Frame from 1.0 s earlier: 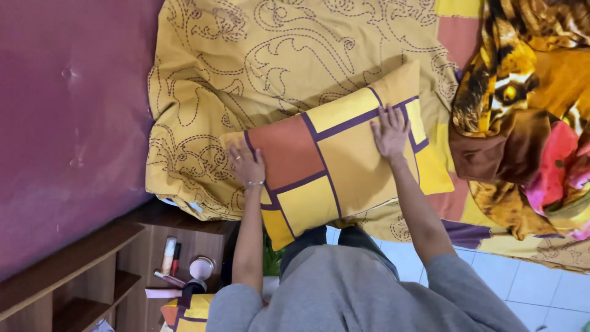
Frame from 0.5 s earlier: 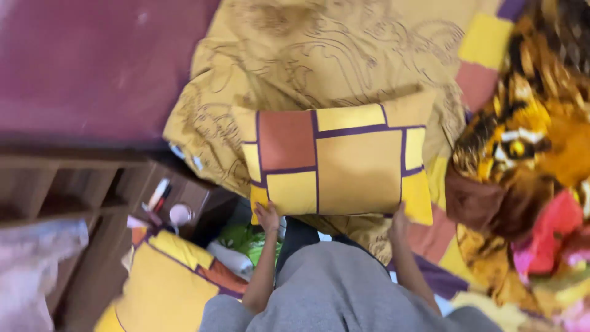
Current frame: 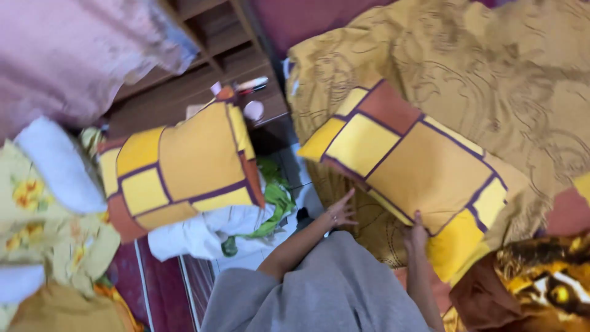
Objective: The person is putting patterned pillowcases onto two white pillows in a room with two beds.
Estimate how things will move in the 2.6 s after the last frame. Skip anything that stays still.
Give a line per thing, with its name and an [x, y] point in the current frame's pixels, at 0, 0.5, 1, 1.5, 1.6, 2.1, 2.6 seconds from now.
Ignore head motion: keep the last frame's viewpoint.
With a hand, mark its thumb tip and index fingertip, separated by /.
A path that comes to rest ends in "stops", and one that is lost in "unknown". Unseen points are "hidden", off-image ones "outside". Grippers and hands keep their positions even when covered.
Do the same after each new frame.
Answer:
yellow and orange patchwork pillow: [413, 173] [395, 187] [192, 158] [131, 153] [126, 147] [100, 147] [102, 149]
left hand: [353, 191]/[349, 197] [301, 183]/[317, 179] [105, 222]/[131, 200] [113, 197]/[134, 189] [109, 194]/[127, 190] [88, 197]/[104, 184] [102, 160]/[69, 148]
right hand: [419, 212]/[414, 213] [386, 232]/[388, 231] [274, 218]/[276, 214] [179, 175]/[187, 171] [180, 175]/[186, 172] [146, 190]/[151, 185] [179, 177]/[187, 185]

